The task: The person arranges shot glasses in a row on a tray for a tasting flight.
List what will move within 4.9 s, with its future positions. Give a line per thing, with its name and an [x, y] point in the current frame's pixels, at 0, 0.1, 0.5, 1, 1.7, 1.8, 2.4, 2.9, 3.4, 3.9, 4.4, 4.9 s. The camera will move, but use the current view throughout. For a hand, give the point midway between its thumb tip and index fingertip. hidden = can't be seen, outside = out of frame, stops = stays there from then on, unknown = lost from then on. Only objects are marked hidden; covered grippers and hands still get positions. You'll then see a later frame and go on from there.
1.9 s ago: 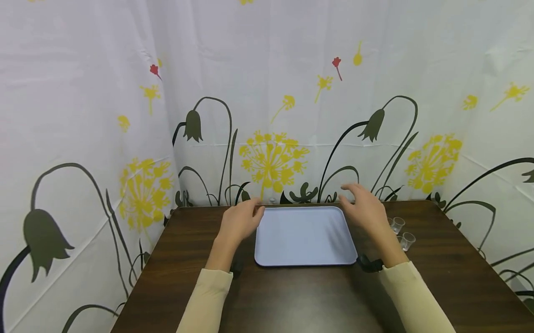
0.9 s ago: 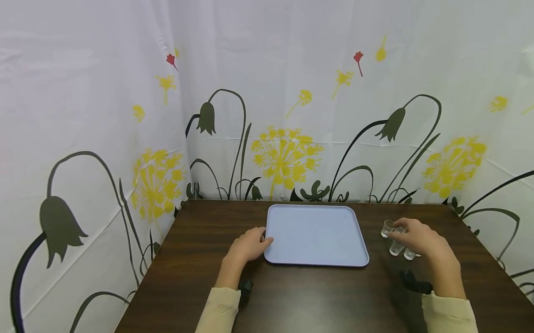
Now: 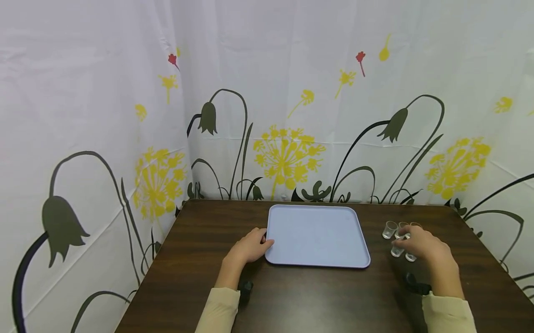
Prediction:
clear shot glass: [399, 248] [399, 248] [398, 247] [395, 246] [391, 243] [387, 240] [366, 229] [345, 228] [329, 227] [313, 227] [302, 226] [296, 227]
right hand: [384, 237] [384, 237] [386, 244] [384, 242] [376, 238] [373, 235] [350, 230] [330, 225] [316, 223] [300, 222] [290, 223] [283, 223]

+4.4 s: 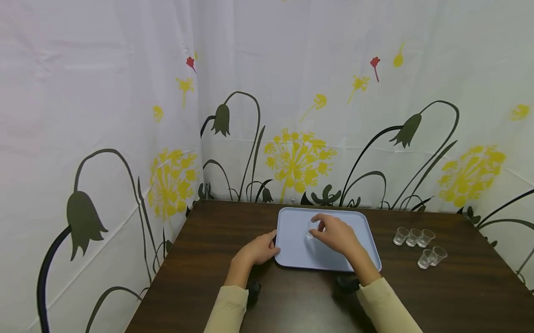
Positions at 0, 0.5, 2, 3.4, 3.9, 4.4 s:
clear shot glass: [312, 229] [305, 230] [300, 229] stops
right hand: [300, 226] [294, 226] [289, 225] [340, 237] [362, 232] [383, 229]

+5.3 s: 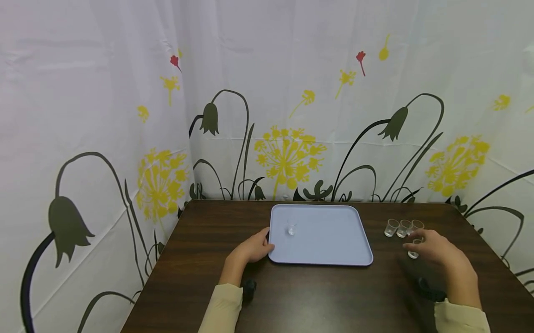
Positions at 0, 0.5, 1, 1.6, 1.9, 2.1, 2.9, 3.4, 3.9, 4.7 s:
clear shot glass: [416, 250] [417, 250] [415, 248] [411, 246] [410, 245] [408, 244] [402, 237] [394, 234] [379, 230] [347, 227]
right hand: [394, 240] [399, 241] [401, 242] [395, 240] [393, 239] [391, 238] [387, 237] [382, 235] [365, 227] [334, 224]

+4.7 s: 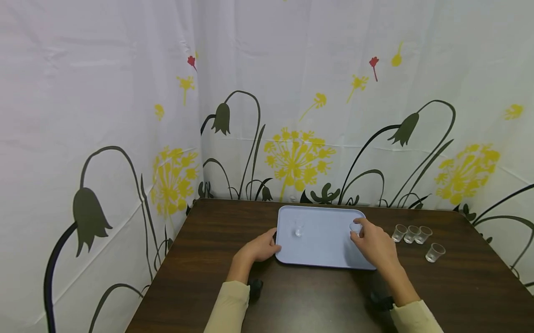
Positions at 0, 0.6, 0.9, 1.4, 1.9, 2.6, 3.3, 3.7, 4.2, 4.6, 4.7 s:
clear shot glass: [355, 229] [338, 229] [330, 230] [323, 230] [317, 229] [313, 229] [310, 229] stops
right hand: [341, 227] [323, 225] [317, 227] [311, 226] [305, 226] stops

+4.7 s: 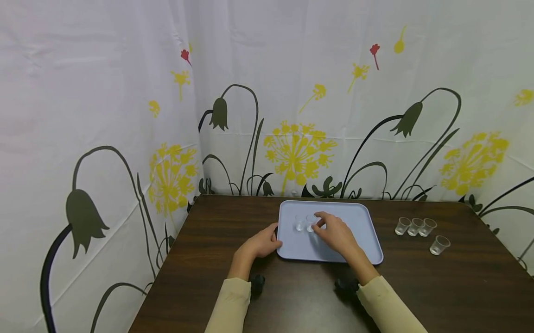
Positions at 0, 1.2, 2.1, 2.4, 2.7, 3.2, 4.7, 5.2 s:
right hand: [303, 220] [332, 222] [381, 216] [397, 219] [428, 226] [429, 235] [423, 244] [423, 242]

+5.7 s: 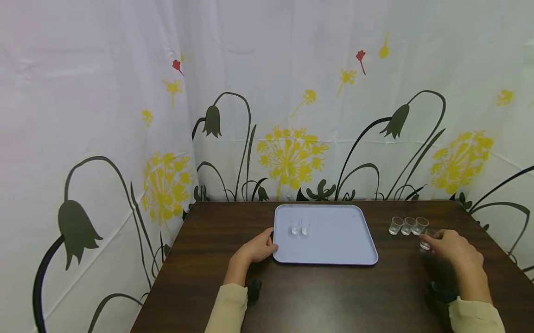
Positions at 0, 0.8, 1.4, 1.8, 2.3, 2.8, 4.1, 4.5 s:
clear shot glass: [427, 239] [410, 233] [388, 227] [368, 224] [347, 223] [330, 224] [317, 226] [316, 226]
right hand: [415, 236] [401, 233] [377, 227] [356, 225] [334, 223] [317, 223] [306, 228] [305, 227]

